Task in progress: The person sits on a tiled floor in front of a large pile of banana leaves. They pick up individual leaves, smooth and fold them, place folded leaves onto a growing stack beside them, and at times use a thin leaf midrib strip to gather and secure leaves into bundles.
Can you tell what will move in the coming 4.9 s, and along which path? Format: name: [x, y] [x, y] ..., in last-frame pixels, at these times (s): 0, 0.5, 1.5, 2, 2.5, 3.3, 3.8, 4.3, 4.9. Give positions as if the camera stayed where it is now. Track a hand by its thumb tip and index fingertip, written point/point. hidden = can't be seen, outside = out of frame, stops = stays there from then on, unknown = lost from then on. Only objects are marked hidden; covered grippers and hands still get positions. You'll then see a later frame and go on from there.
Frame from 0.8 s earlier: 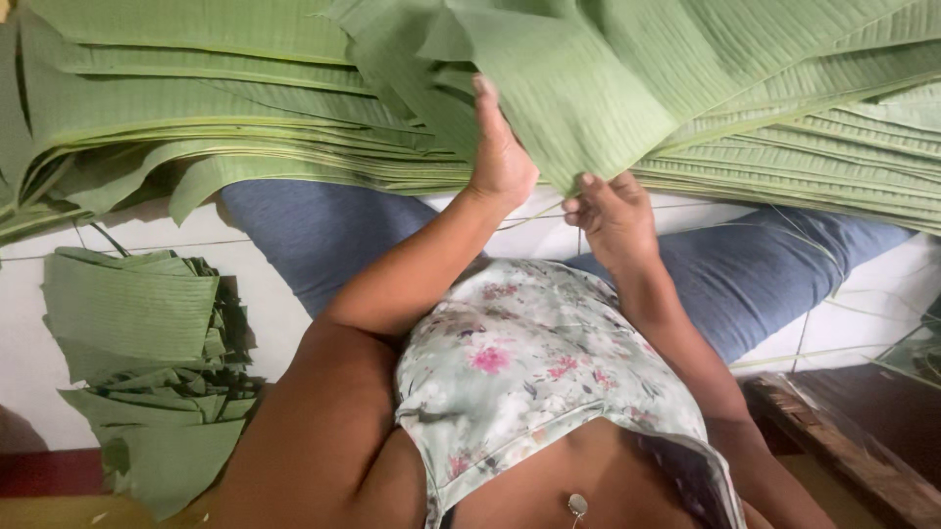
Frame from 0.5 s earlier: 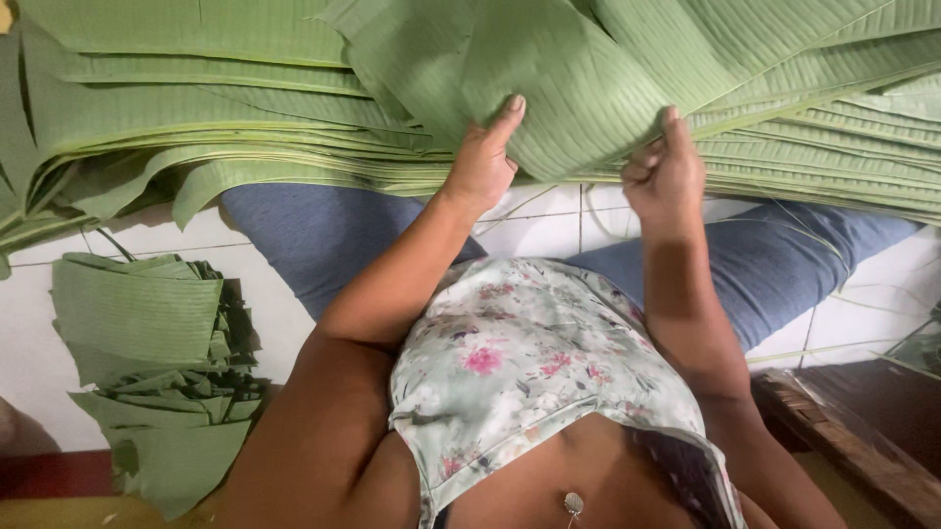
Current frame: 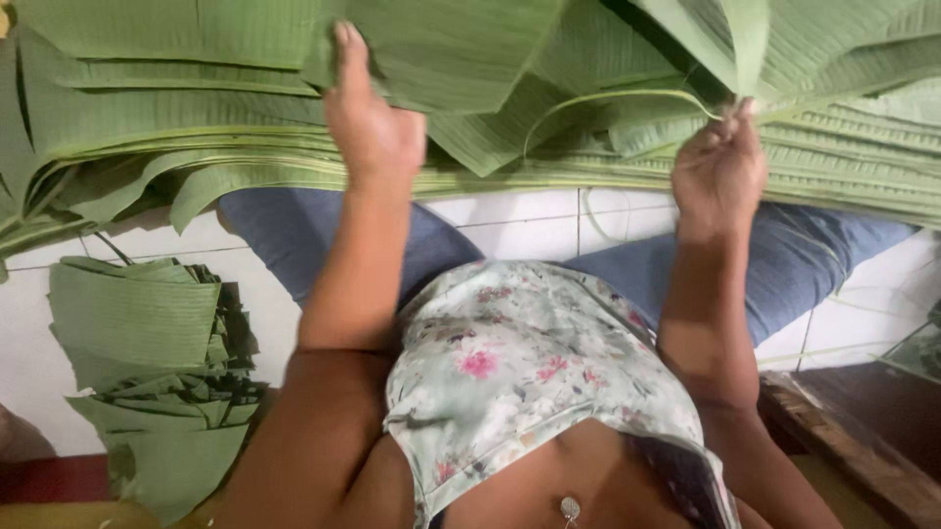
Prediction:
long banana leaf: [816, 41] [696, 69] outside [647, 5] [643, 32] [701, 16] [857, 46] [675, 43] [756, 12]
wide banana leaf piece: [456, 51] [428, 51] hidden hidden hidden hidden hidden hidden hidden
ragged banana leaf piece: hidden [545, 96] [90, 318] [129, 335] stops
wide banana leaf piece: hidden hidden hidden hidden hidden [530, 109] [494, 96] [388, 69] [388, 69]
wide banana leaf piece: hidden hidden hidden hidden hidden hidden hidden [528, 101] [578, 94]
left hand: [374, 48]/[391, 25] [503, 91]/[546, 84] [83, 177]/[28, 181] [98, 356]/[35, 413] [439, 69]/[421, 48] [562, 97]/[566, 45] [569, 103]/[570, 50] unknown
right hand: [753, 105]/[739, 102] [603, 166]/[597, 170] [679, 118]/[677, 132] [701, 96]/[689, 110] [567, 166]/[562, 170] [687, 80]/[682, 84] [918, 198]/[877, 203] [548, 172]/[545, 183] [685, 87]/[677, 95]

